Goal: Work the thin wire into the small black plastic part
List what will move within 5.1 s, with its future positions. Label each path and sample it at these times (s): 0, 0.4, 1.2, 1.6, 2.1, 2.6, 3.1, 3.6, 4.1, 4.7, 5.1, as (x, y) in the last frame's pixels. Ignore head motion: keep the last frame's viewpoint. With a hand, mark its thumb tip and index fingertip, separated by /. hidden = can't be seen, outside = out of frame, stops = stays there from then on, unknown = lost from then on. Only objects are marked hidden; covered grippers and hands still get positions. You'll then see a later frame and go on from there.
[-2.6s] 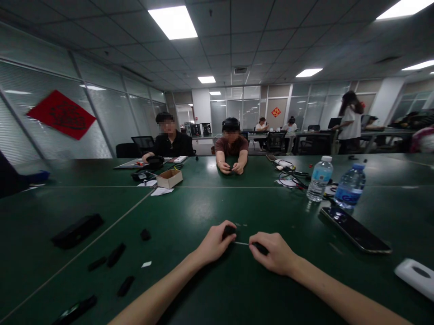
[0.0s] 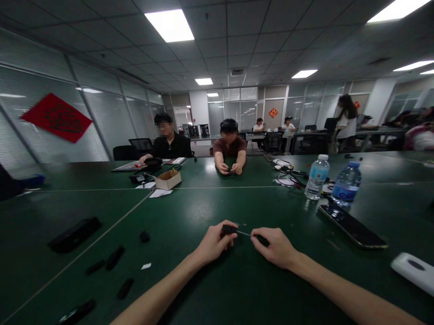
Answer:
thin metal wire tool with black handle: (256, 237) (256, 235) (256, 237) (254, 251) (254, 236) stops
right hand: (255, 240)/(251, 239) (254, 238)/(250, 237) (254, 239)/(250, 239) (252, 250)/(249, 250) (252, 237)/(251, 238) stops

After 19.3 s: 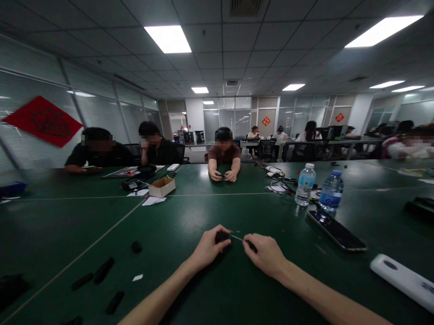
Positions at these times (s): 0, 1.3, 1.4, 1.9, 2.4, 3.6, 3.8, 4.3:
thin metal wire tool with black handle: (248, 243) (246, 246) (248, 243) (247, 245) (247, 245) (248, 246) (246, 256) (247, 245)
right hand: (247, 245)/(245, 248) (245, 249)/(242, 249) (246, 246)/(243, 246) (245, 249)/(242, 249) (246, 245)/(243, 246) (247, 247)/(243, 248) (244, 256)/(241, 256) (245, 246)/(242, 247)

